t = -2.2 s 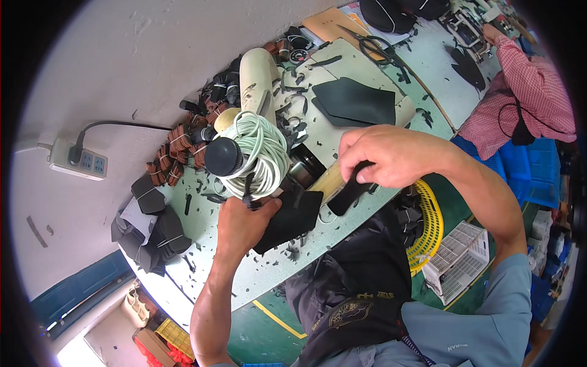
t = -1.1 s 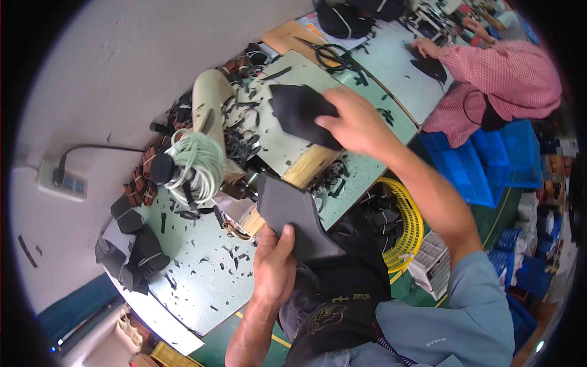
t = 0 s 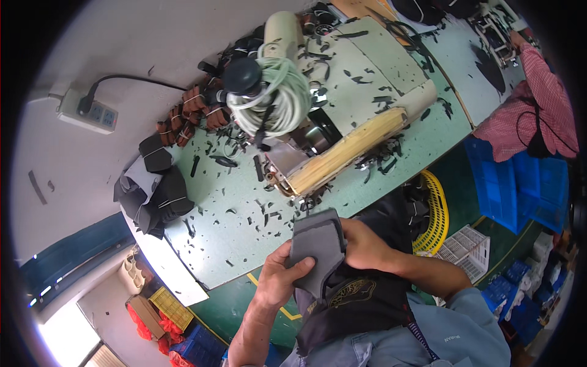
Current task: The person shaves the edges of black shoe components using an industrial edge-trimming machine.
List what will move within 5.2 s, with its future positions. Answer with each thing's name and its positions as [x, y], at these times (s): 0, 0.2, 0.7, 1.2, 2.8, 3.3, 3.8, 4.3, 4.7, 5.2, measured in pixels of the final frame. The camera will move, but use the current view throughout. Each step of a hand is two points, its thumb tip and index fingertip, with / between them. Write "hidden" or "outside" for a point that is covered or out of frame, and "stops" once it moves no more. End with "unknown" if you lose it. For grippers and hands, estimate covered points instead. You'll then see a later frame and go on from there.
black shoe piece: [317, 251] [299, 254] [293, 283] [403, 217] hidden hidden hidden hidden hidden hidden
black shoe piece: [318, 248] [300, 253] [293, 283] [403, 217] hidden hidden hidden hidden hidden hidden
small stack of black shoe pieces: [321, 244] [301, 252] [293, 283] [403, 217] hidden hidden hidden hidden hidden hidden
pair of black shoe pieces: [155, 153] [155, 153] [155, 153] [155, 153] [271, 263] [284, 232] [287, 232] [299, 235] [304, 217] [327, 185]
pair of black shoe pieces: hidden hidden hidden hidden [266, 260] [275, 228] [277, 226] [265, 232] stops
white rubber band: [339, 238] [339, 257] [308, 269] [400, 212] hidden hidden hidden hidden hidden hidden
white rubber band: [154, 151] [154, 151] [154, 151] [154, 151] [281, 250] [331, 190] stops
left hand: [310, 258]/[311, 240] [299, 259]/[296, 237] [305, 272]/[309, 263] [237, 206]/[239, 196] [251, 267]/[252, 257] [286, 259]/[276, 251] [296, 256]/[283, 242] [245, 228]/[236, 217] [284, 192]/[281, 180] [298, 161]/[288, 162]
right hand: [331, 233]/[331, 238] [376, 211]/[341, 219] [327, 278]/[326, 270] [412, 216]/[420, 198] [292, 225]/[294, 226] [280, 249]/[294, 231] [286, 249]/[296, 237] [317, 224]/[317, 219] [324, 214]/[317, 202] [349, 189]/[339, 179]

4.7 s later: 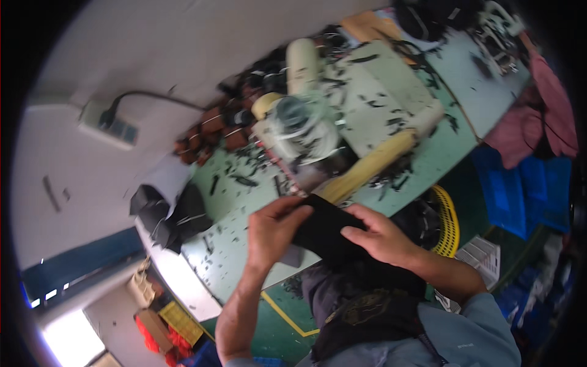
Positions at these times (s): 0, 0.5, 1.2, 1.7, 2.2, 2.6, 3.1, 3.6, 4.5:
pair of black shoe pieces: [328, 231] [347, 202] [348, 216] [323, 227] [341, 207] [337, 205] [339, 216] [342, 217] [360, 192]
left hand: [307, 209]/[304, 198] [320, 180]/[310, 181] [323, 243]/[321, 222] [315, 197]/[311, 184] [314, 190]/[311, 187] [311, 181]/[306, 179] [317, 199]/[316, 190] [317, 199]/[311, 196] [318, 196]/[312, 199]
right hand: [345, 229]/[338, 218] [368, 205]/[358, 196] [351, 225]/[350, 199] [327, 235]/[314, 235] [347, 216]/[330, 217] [352, 212]/[338, 210] [350, 225]/[337, 218] [352, 228]/[344, 212] [366, 216]/[358, 205]

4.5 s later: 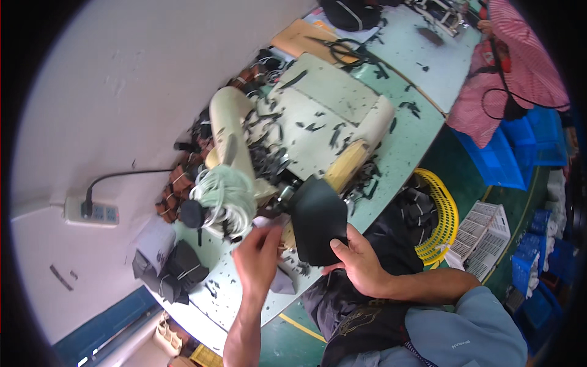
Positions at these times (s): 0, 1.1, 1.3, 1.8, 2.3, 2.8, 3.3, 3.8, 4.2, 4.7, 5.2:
pair of black shoe pieces: [318, 221] [294, 231] [288, 239] [316, 107] [318, 113] stops
pair of black shoe pieces: [283, 282] [283, 282] [283, 282] [272, 272] [289, 290] [296, 254] [305, 238] [299, 241] [316, 229] [304, 252] [314, 221]
left hand: [280, 237]/[277, 239] [277, 234]/[272, 216] [269, 226]/[263, 219] [264, 269]/[250, 253] [272, 283]/[268, 262] [274, 227]/[268, 227] [275, 229]/[269, 225] [265, 225]/[263, 226] [292, 245]/[282, 228] [280, 247]/[276, 234] [279, 230]/[275, 224]
right hand: [330, 243]/[321, 233] [322, 189]/[301, 178] [335, 196]/[323, 194] [357, 128]/[341, 119] [302, 292]/[290, 267] [310, 246]/[300, 239] [327, 239]/[322, 226] [319, 246]/[312, 233] [325, 248]/[317, 231] [323, 245]/[319, 235] [347, 210]/[344, 200]

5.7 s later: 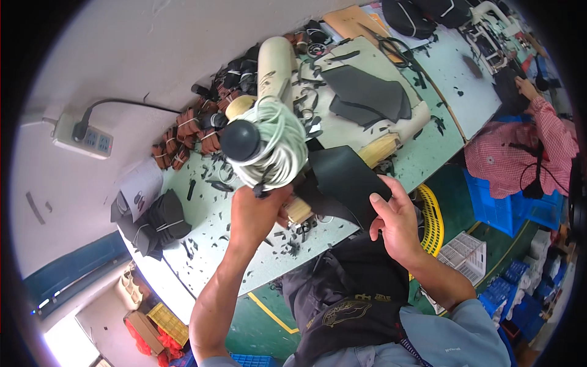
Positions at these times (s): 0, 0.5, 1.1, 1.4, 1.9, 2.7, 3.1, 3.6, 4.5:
pair of black shoe pieces: [367, 95] [367, 95] [367, 95] [367, 95] [367, 95] [364, 122] [289, 305] [313, 288] [305, 284]
pair of black shoe pieces: [341, 186] [342, 235] [302, 209] [296, 215] [338, 184] [409, 188] [289, 303] [316, 281] [306, 282]
white rubber band: [327, 213] [327, 213] [327, 213] [327, 213] [327, 213] [327, 213] [327, 213] [321, 235] [310, 277]
left hand: [287, 186]/[283, 192] [318, 244]/[321, 224] [292, 187]/[282, 169] [281, 201]/[275, 195] [306, 199]/[298, 199] [375, 122]/[359, 103] [293, 298]/[275, 273] [308, 277]/[301, 259] [314, 280]/[316, 271]
right hand: [374, 195]/[370, 179] [328, 274]/[330, 261] [346, 178]/[330, 150] [364, 169]/[350, 160] [370, 177]/[358, 167] [421, 190]/[415, 179] [334, 244]/[330, 234] [323, 263]/[315, 256] [337, 299]/[329, 284]

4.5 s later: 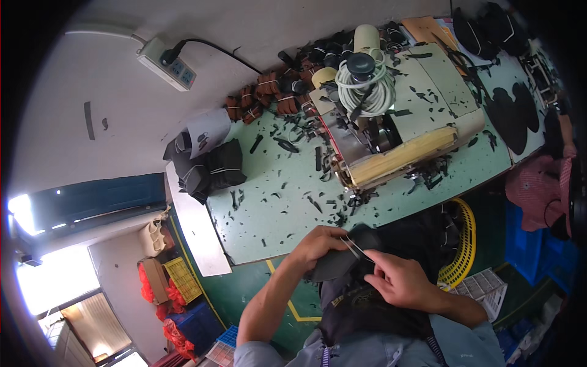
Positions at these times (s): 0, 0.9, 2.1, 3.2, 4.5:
thick stack of black shoe pieces: [225, 166] [211, 169] [305, 261] [325, 261] [274, 223]
white rubber band: [226, 171] [212, 175] [314, 253] [407, 197] [414, 193]
left hand: [353, 255]/[356, 249] [224, 178]/[204, 179] [290, 248]/[293, 226] [300, 273]/[318, 246] [282, 234]/[261, 224]
right hand: [371, 278]/[368, 261] [378, 233]/[379, 225] [308, 253]/[316, 250] [399, 203]/[398, 198] [278, 225]/[290, 196]

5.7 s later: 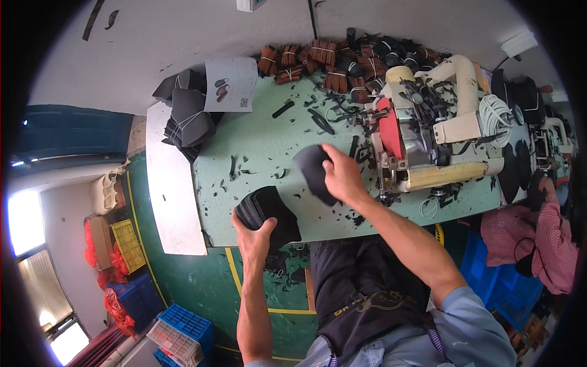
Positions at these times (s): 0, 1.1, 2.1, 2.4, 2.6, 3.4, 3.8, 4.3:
thick stack of black shoe pieces: [270, 216] [264, 229] [273, 218] [272, 224] [271, 224] [274, 225] [272, 227] [276, 222]
black shoe piece: [316, 172] [327, 142] stops
black shoe piece: hidden [270, 222] [323, 169] stops
black shoe piece: hidden hidden hidden hidden [285, 227] [271, 168] stops
black shoe piece: hidden hidden hidden hidden hidden [285, 226] [285, 226] [322, 176]
left hand: [272, 219]/[235, 207] [278, 234]/[229, 224] [281, 225]/[243, 211] [281, 230]/[262, 214] [278, 229]/[263, 214] [284, 231]/[269, 224] [270, 229]/[266, 223] [279, 228]/[268, 219]
right hand: [320, 167]/[320, 146] [263, 218]/[271, 201] [273, 223]/[289, 206] [271, 223]/[284, 210] [273, 222]/[284, 209] [274, 224]/[282, 216] [286, 217]/[283, 205] [273, 227]/[286, 204]

